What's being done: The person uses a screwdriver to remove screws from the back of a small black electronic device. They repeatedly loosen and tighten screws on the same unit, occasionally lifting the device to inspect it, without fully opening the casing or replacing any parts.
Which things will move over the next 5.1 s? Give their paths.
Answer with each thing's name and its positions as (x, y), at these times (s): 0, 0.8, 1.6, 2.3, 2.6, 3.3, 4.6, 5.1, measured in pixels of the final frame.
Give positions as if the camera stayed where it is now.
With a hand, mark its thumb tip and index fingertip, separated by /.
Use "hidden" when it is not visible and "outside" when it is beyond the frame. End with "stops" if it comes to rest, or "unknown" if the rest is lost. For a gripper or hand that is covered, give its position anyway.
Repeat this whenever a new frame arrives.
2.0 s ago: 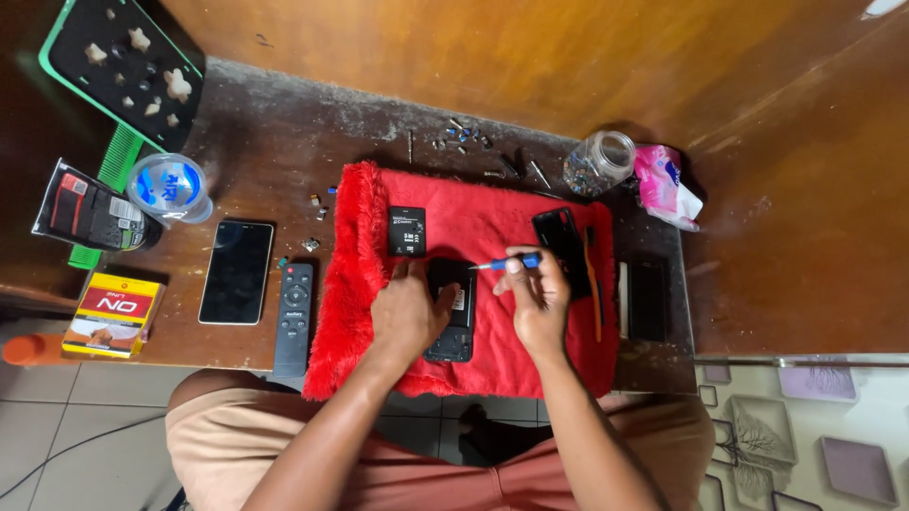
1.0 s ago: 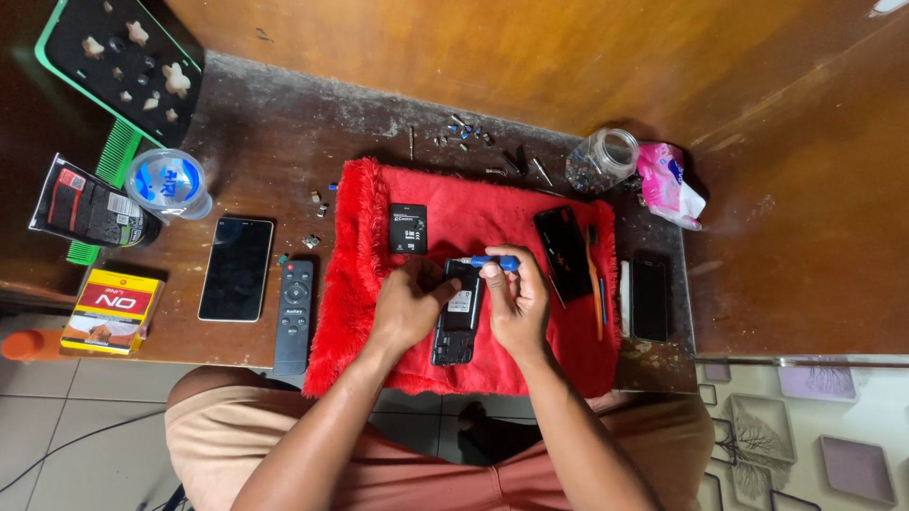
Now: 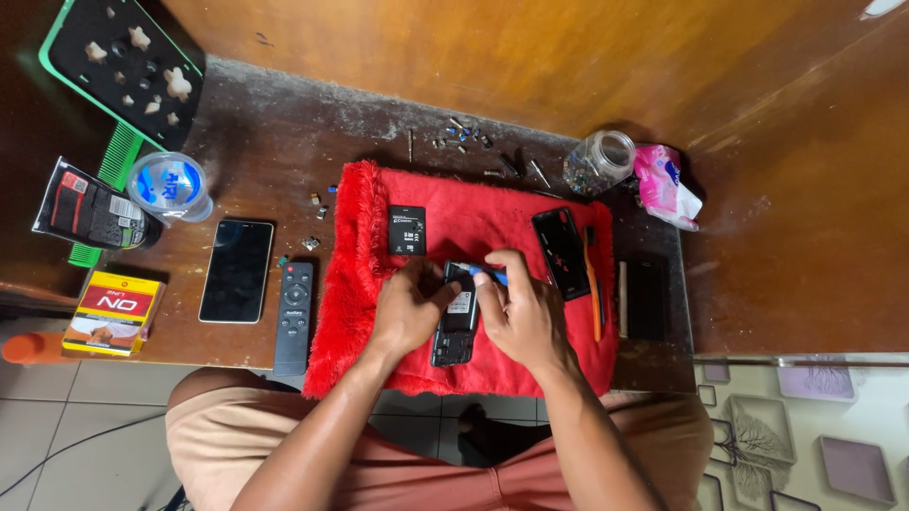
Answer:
blue-handled screwdriver: (484, 273) (488, 271) (489, 272) (490, 271) (488, 272) (485, 277) (569, 255) (580, 267)
black phone with exposed back: (456, 314) (457, 311) (457, 311) (458, 307) (457, 309) (459, 296) (459, 311) (464, 319)
left hand: (460, 290)/(447, 281) (460, 289)/(447, 281) (460, 291)/(448, 282) (457, 289)/(446, 282) (458, 289)/(446, 282) (459, 284)/(442, 273) (459, 294)/(445, 265) (461, 304)/(444, 263)
right hand: (478, 277)/(486, 263) (479, 283)/(490, 263) (480, 275)/(485, 259) (477, 279)/(496, 265) (484, 277)/(495, 268) (477, 284)/(486, 278) (561, 254)/(565, 248) (573, 264)/(577, 259)

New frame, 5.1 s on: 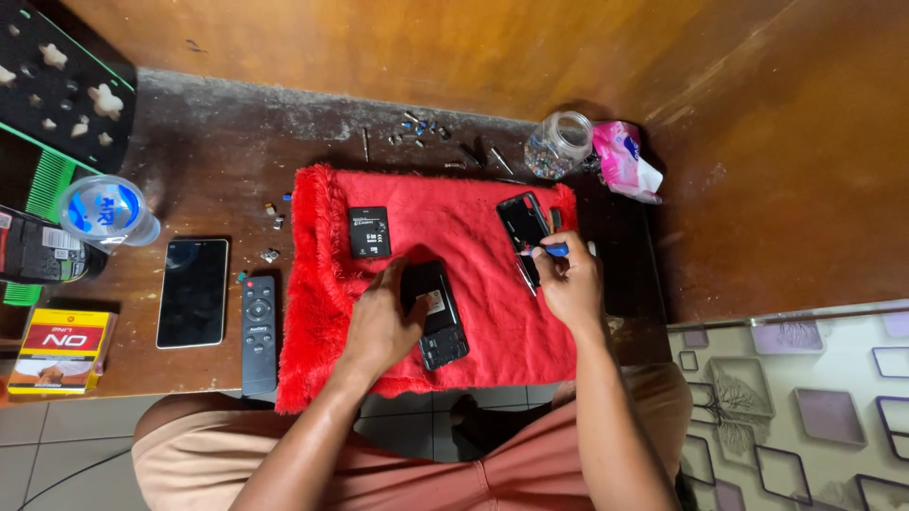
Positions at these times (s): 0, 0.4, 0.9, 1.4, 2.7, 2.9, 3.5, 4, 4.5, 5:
blue-handled screwdriver: (547, 251) (545, 255) (548, 252) (515, 275) (505, 284) (505, 284) (506, 283) (506, 288) (499, 281) (489, 267)
left hand: (430, 301)/(409, 261) (431, 303)/(412, 260) (432, 299)/(413, 260) (464, 292)/(453, 270) (466, 291)/(465, 282) (467, 291)/(466, 282) (466, 292)/(466, 288) (466, 295)/(464, 296) (457, 296)/(453, 273) (437, 304)/(402, 274)
right hand: (539, 249)/(543, 243) (532, 256)/(537, 249) (544, 252)/(546, 248) (520, 278)/(519, 266) (514, 285)/(512, 274) (515, 284)/(513, 273) (516, 283)/(513, 273) (509, 291)/(511, 276) (502, 287)/(501, 273) (492, 270)/(492, 260)

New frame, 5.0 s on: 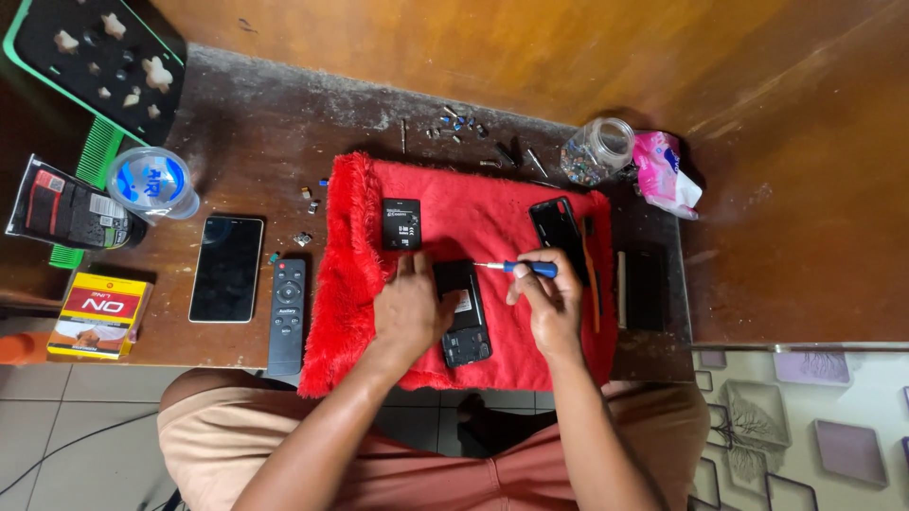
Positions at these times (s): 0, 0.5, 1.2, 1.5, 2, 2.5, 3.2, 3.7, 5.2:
blue-handled screwdriver: (517, 267) (516, 275) (500, 272) (498, 272) (502, 270) (503, 268) (506, 277) stops
black phone with exposed back: (462, 314) (462, 285) (459, 288) (460, 288) (461, 288) (456, 288) stops
left hand: (461, 300)/(428, 267) (459, 269)/(436, 254) (464, 268)/(442, 253) (464, 269)/(444, 254) (466, 270)/(445, 256) (464, 271)/(444, 241) (452, 267)/(457, 256) (458, 276)/(462, 267) (455, 265)/(453, 259)
right hand: (520, 270)/(521, 260) (515, 281)/(518, 267) (495, 275)/(499, 264) (492, 274)/(497, 263) (498, 272)/(501, 261) (501, 269)/(504, 258) (509, 280)/(509, 268) stops

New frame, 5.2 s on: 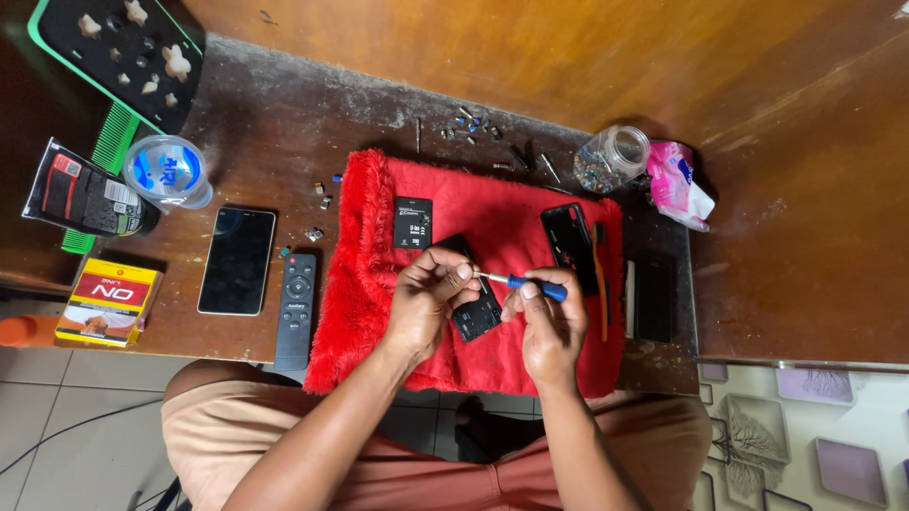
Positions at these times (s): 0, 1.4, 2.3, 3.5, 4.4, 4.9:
blue-handled screwdriver: (521, 284) (506, 245) (484, 236) (471, 231) (466, 234) (463, 236)
black phone with exposed back: (469, 292) (469, 292) (456, 282) stops
left hand: (468, 268)/(466, 262) (456, 314)/(461, 299) (475, 325)/(471, 318) (480, 318)/(473, 312) stops
right hand: (526, 289)/(528, 276) (501, 248)/(506, 238) (474, 236)/(480, 227) (452, 237)/(469, 221) (450, 235)/(470, 225) (453, 246)/(458, 232)

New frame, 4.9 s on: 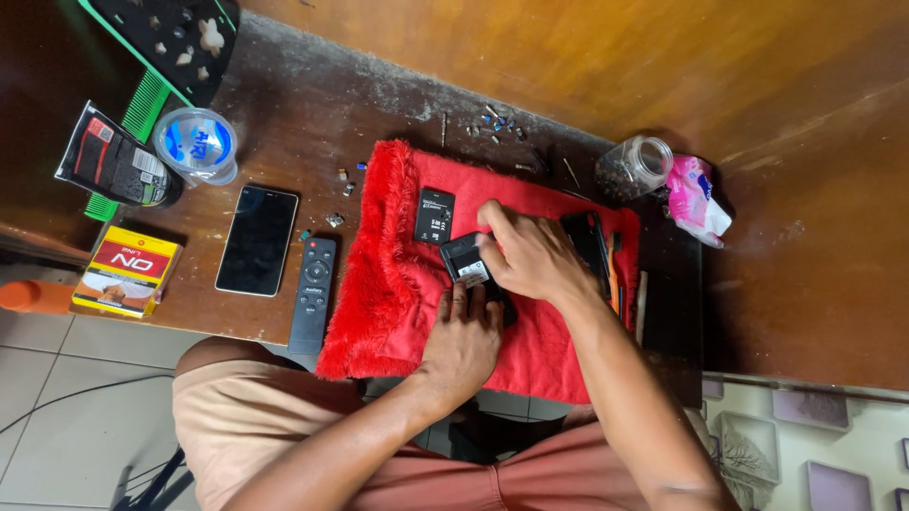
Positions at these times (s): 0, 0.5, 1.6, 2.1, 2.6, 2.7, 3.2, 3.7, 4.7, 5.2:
blue-handled screwdriver: (487, 234) (488, 235) (492, 233) (490, 233) (490, 234) (489, 233) (489, 233) (529, 231) (510, 285) (504, 282)
left hand: (496, 318)/(488, 311) (499, 316)/(490, 311) (496, 318)/(488, 311) (497, 319)/(490, 312) (498, 316)/(490, 309) (498, 316)/(489, 311) (499, 314)/(489, 310) (514, 325)/(507, 319) (471, 240)/(479, 247) (460, 240)/(473, 242)
right hand: (477, 243)/(483, 229) (486, 237)/(496, 224) (483, 240)/(491, 222) (486, 239)/(493, 229) (487, 239)/(493, 228) (486, 238)/(493, 229) (483, 238)/(495, 230) (529, 235)/(529, 221) (513, 290)/(515, 281) (506, 289)/(510, 282)

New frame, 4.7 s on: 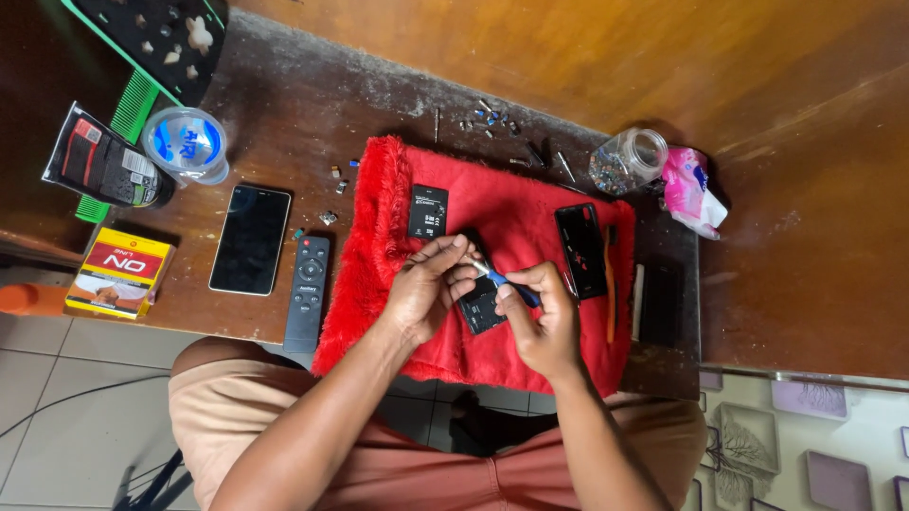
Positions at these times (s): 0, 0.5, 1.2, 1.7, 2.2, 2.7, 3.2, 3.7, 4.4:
blue-handled screwdriver: (503, 282) (498, 280) (493, 280) (496, 277) (502, 278) (522, 284) (531, 280) (505, 267) (478, 252)
left hand: (463, 237)/(472, 245) (452, 238)/(465, 239) (453, 246)/(468, 245) (453, 248)/(468, 245) (457, 247)/(469, 248) (474, 258)/(478, 256) (439, 233)/(458, 226) (441, 320)/(430, 312) (465, 319)/(461, 321)
right hand: (506, 288)/(508, 278) (499, 287)/(503, 280) (499, 288)/(501, 282) (511, 287)/(507, 278) (512, 287)/(514, 277) (523, 291)/(526, 281) (535, 287)/(538, 275) (503, 267)/(503, 259) (471, 248)/(472, 243)

